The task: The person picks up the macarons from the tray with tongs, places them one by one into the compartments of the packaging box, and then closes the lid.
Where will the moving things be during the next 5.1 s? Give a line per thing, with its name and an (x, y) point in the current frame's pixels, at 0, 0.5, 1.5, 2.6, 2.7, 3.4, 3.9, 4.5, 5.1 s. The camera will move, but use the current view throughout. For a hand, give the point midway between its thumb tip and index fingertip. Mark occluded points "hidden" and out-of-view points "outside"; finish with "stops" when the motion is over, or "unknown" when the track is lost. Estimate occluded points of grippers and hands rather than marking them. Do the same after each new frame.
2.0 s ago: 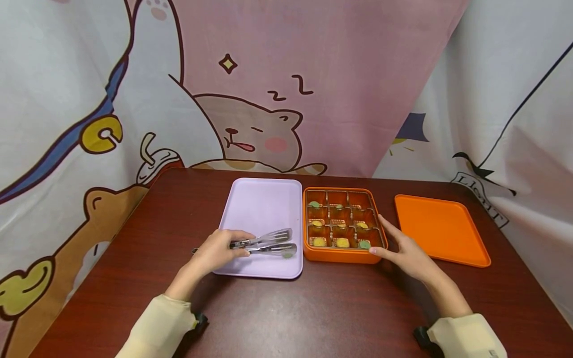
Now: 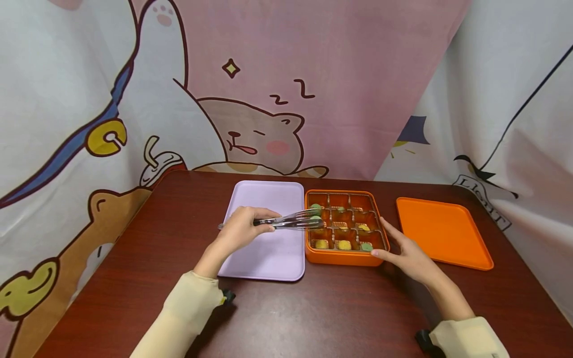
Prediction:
metal tongs: (271, 222) (292, 211) (325, 200) (317, 204) (313, 205) (258, 215) (232, 224) (225, 233) (224, 235)
green macaron: (315, 220) (334, 205) (361, 194) (358, 211) stops
left hand: (284, 225) (303, 212) (336, 199) (327, 202) (324, 203) (270, 214) (241, 223) (233, 232) (232, 231)

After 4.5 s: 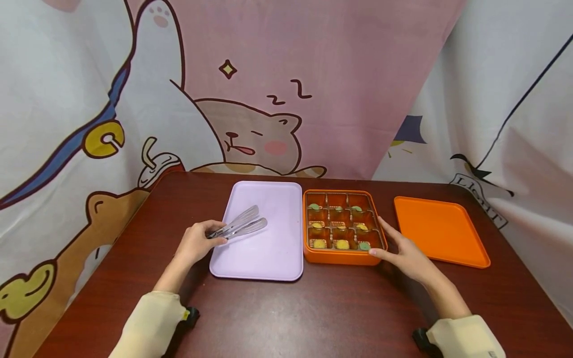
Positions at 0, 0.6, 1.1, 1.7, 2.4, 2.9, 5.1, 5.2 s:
orange box lid: (441, 231) (441, 231) (441, 231) (441, 231) (441, 231) (441, 231) (411, 226) (398, 222)
left hand: (231, 233) (230, 231) (240, 218) (310, 208) (421, 246) (422, 250) (370, 230) (359, 227)

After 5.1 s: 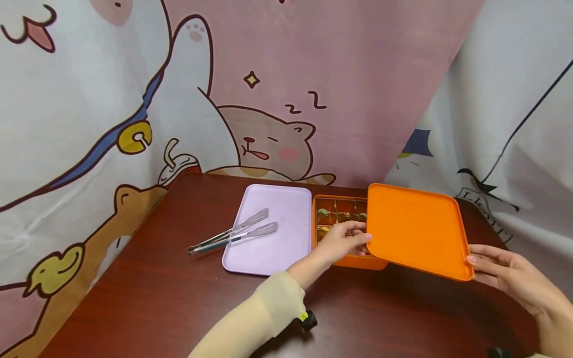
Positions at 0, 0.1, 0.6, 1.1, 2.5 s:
orange box lid: (417, 230) (405, 225) (381, 203) (373, 218) hidden
left hand: (378, 232) (367, 229) (336, 213) (327, 206) unknown
right hand: (472, 253) (463, 249) (425, 225) (414, 216) unknown

